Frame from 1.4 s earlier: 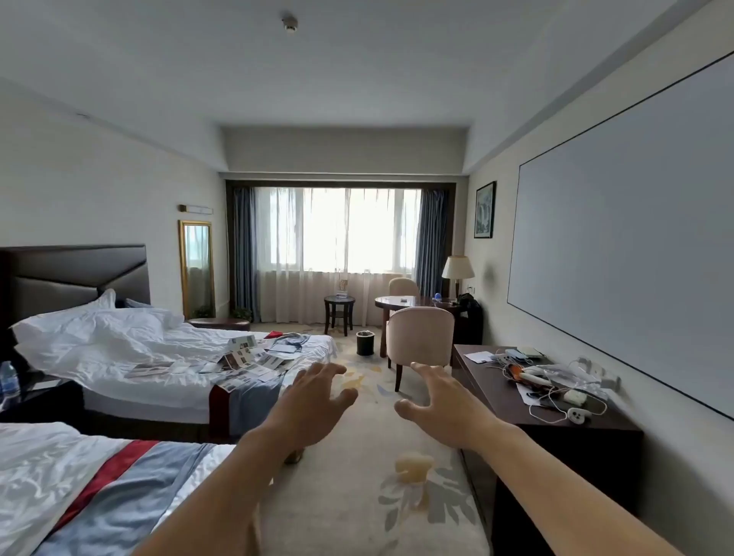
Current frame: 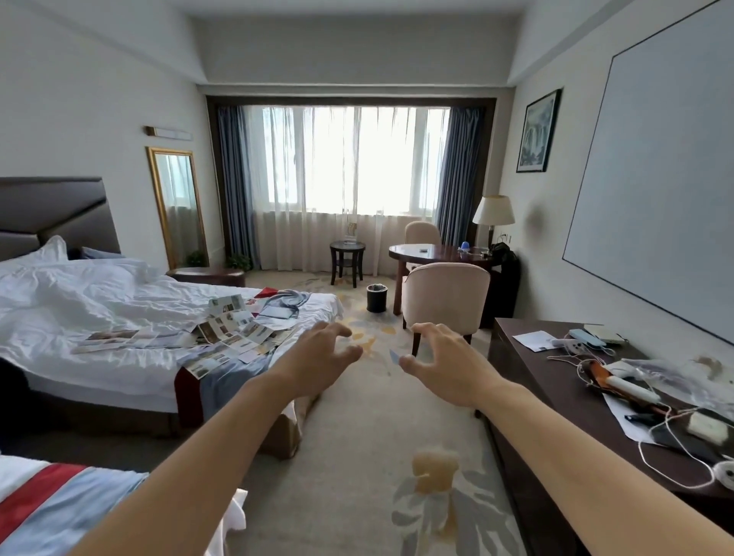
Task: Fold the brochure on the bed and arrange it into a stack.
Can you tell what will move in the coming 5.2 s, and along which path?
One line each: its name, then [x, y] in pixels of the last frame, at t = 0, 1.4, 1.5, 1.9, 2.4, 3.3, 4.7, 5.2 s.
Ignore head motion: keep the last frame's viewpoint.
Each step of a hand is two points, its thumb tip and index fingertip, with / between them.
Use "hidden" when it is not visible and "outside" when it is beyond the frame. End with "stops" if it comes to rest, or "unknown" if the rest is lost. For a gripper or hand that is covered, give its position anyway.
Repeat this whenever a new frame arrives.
brochure with horseman statue cover: [226, 354] [226, 354] [226, 354] [226, 354] [226, 354] [226, 354] [242, 361] [242, 361]
left hand: [360, 346]/[351, 331] [358, 245]/[354, 243] [358, 242]/[354, 241] [360, 230]/[356, 227] [336, 230]/[333, 230] [285, 256]/[281, 259] [262, 319]/[258, 319] [261, 319]/[259, 319]
right hand: [399, 353]/[413, 321] [372, 246]/[377, 239] [371, 244]/[376, 237] [371, 230]/[375, 225] [346, 232]/[346, 226] [290, 259]/[285, 258] [274, 316]/[267, 317] [272, 316]/[272, 317]

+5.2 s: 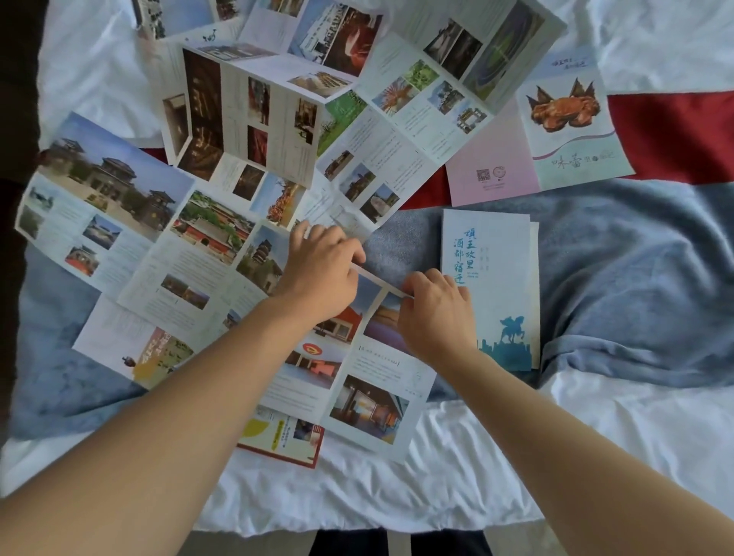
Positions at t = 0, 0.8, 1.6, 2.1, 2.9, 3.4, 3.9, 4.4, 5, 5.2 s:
brochure with horseman statue cover: [218, 275] [191, 283] [248, 312] [255, 298] [268, 297] [278, 304] [306, 307] [316, 313] [271, 292] [264, 290]
left hand: [352, 265]/[361, 253] [337, 290]/[333, 258] [271, 326]/[214, 280] [233, 302]/[241, 303] [280, 337]/[241, 292] [271, 328]/[252, 288] [323, 305]/[285, 269] [293, 299]/[295, 303] [254, 286]/[230, 262] [240, 274]/[228, 258]
right hand: [413, 295]/[408, 297] [350, 265]/[342, 297] [388, 312]/[386, 287] [279, 296]/[309, 270] [297, 315]/[337, 283] [376, 323]/[377, 304] [397, 332]/[387, 314] [361, 303]/[387, 262] [277, 317]/[298, 280] [257, 298]/[297, 276]

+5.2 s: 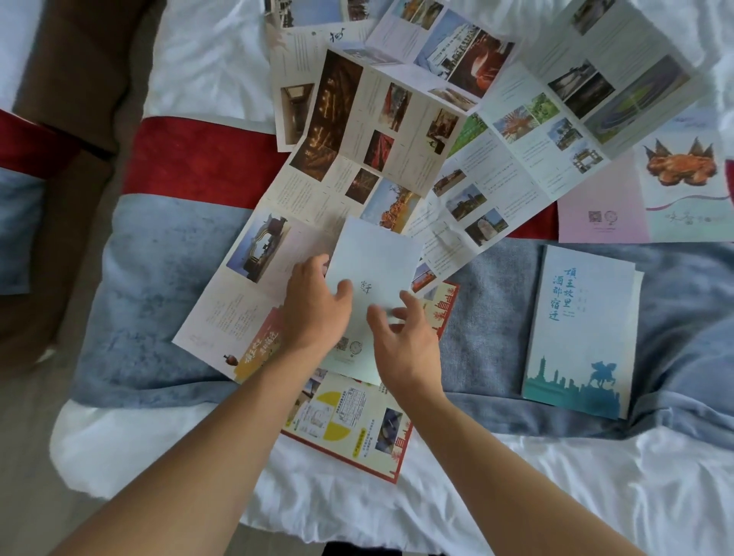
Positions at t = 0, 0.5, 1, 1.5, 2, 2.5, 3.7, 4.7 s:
brochure with horseman statue cover: [367, 296] [451, 331] [564, 332] [583, 328] [584, 354] [577, 342] stops
brochure with wine jar cover: [367, 143] [367, 143] [367, 143] [367, 143] [367, 143] [367, 143] [334, 192] [322, 177]
left hand: [345, 275]/[331, 257] [444, 304]/[460, 299] [542, 324]/[514, 287] [569, 321]/[537, 275] [573, 369]/[579, 317] [570, 360]/[576, 312] [278, 314]/[253, 294] [201, 280]/[208, 264]
right hand: [371, 304]/[398, 287] [470, 297]/[467, 319] [597, 324]/[601, 308] [601, 351]/[627, 302] [584, 382]/[599, 327] [575, 368]/[580, 317] [306, 352]/[307, 301] [248, 332]/[283, 296]

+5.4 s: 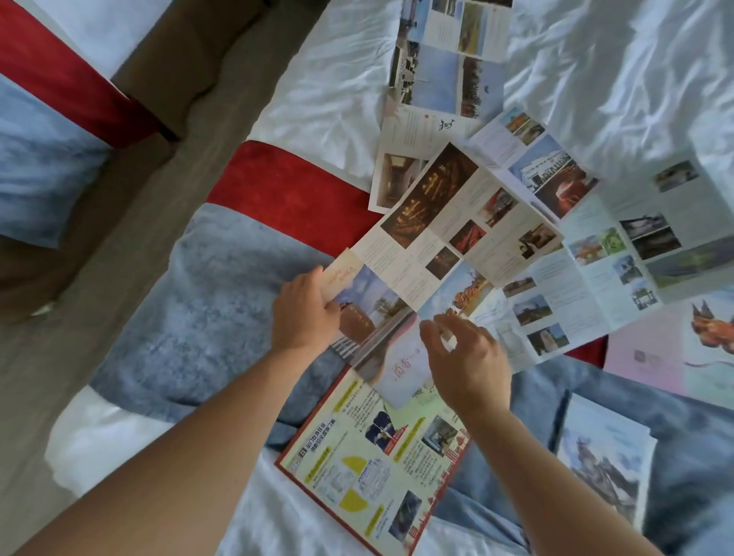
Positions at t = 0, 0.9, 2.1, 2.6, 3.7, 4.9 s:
brochure with wine jar cover: [442, 252] [441, 298] [449, 312] [438, 358] [451, 392] [612, 501]
left hand: [336, 301]/[324, 273] [347, 322]/[346, 316] [372, 335]/[375, 337] [382, 336]/[368, 311] [407, 334]/[389, 311] [572, 475]/[587, 432]
right hand: [426, 322]/[427, 324] [405, 371]/[408, 377] [440, 365]/[446, 332] [457, 380]/[451, 373] [490, 382]/[475, 353] [641, 516]/[637, 471]

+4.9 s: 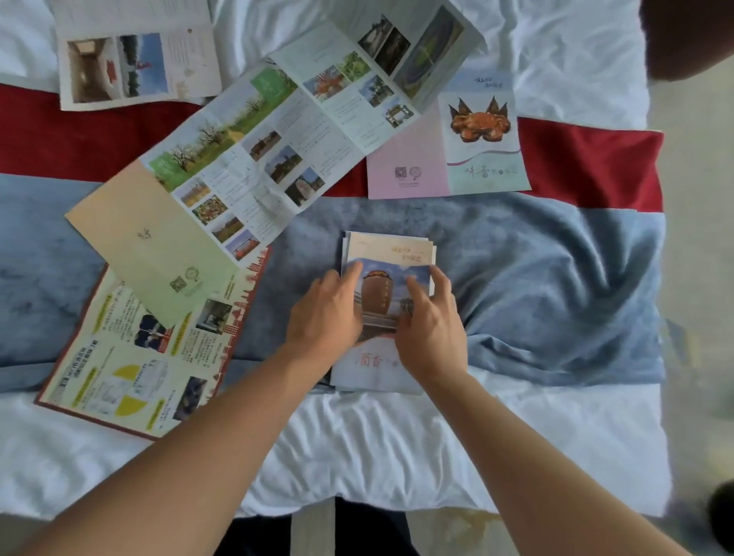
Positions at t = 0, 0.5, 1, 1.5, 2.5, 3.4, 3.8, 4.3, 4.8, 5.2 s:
brochure with blossom cover: [287, 155] [287, 155] [287, 155] [287, 155] [272, 137] [233, 125] [217, 127] [301, 113] [347, 116] [345, 110]
left hand: [354, 304]/[357, 259] [364, 311]/[359, 259] [374, 322]/[376, 261] [339, 277]/[340, 255] [192, 247]/[186, 218] [147, 221]/[130, 163] [143, 209]/[93, 164] [197, 165]/[191, 138] [236, 183]/[203, 161] [255, 178]/[217, 150]
right hand: [416, 313]/[412, 277] [394, 322]/[397, 275] [389, 309]/[392, 267] [369, 287]/[380, 246] [285, 232]/[273, 187] [215, 212]/[202, 170] [179, 216]/[176, 183] [253, 244]/[243, 187] [332, 216]/[325, 151] [319, 193]/[317, 152]

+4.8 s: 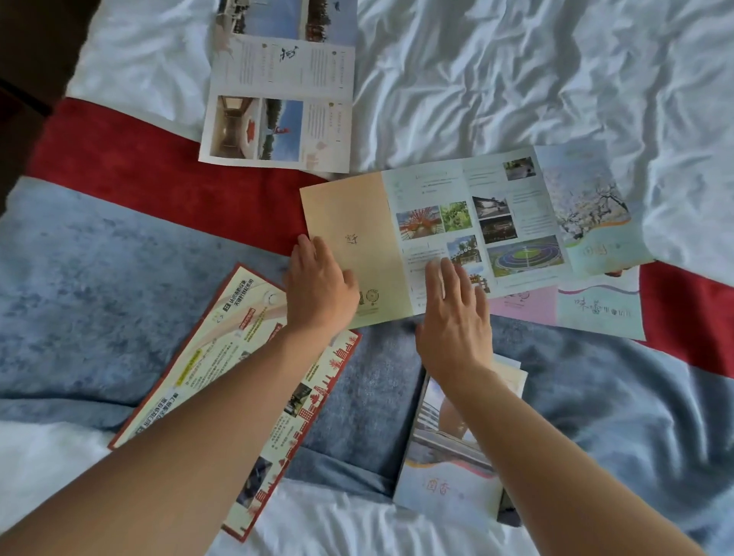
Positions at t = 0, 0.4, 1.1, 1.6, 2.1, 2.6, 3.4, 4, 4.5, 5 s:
brochure with blossom cover: [470, 229] [471, 224] [516, 249] [518, 258] [504, 249] [496, 231] [459, 319] [469, 424] [465, 433] [458, 431]
left hand: [342, 267]/[314, 236] [362, 267]/[332, 230] [469, 265]/[439, 221] [471, 271]/[449, 228] [504, 264]/[472, 240] [508, 254]/[501, 244] [422, 321]/[428, 275] [436, 419]/[448, 398] [424, 440]/[436, 416] [441, 434]/[463, 391]
right hand: [427, 319]/[440, 258] [424, 299]/[430, 256] [504, 333]/[515, 273] [541, 311]/[576, 286] [515, 293]/[528, 274] [496, 290]/[491, 270] [496, 338]/[525, 295] [495, 447]/[504, 417] [487, 458]/[496, 436] [447, 450]/[473, 393]

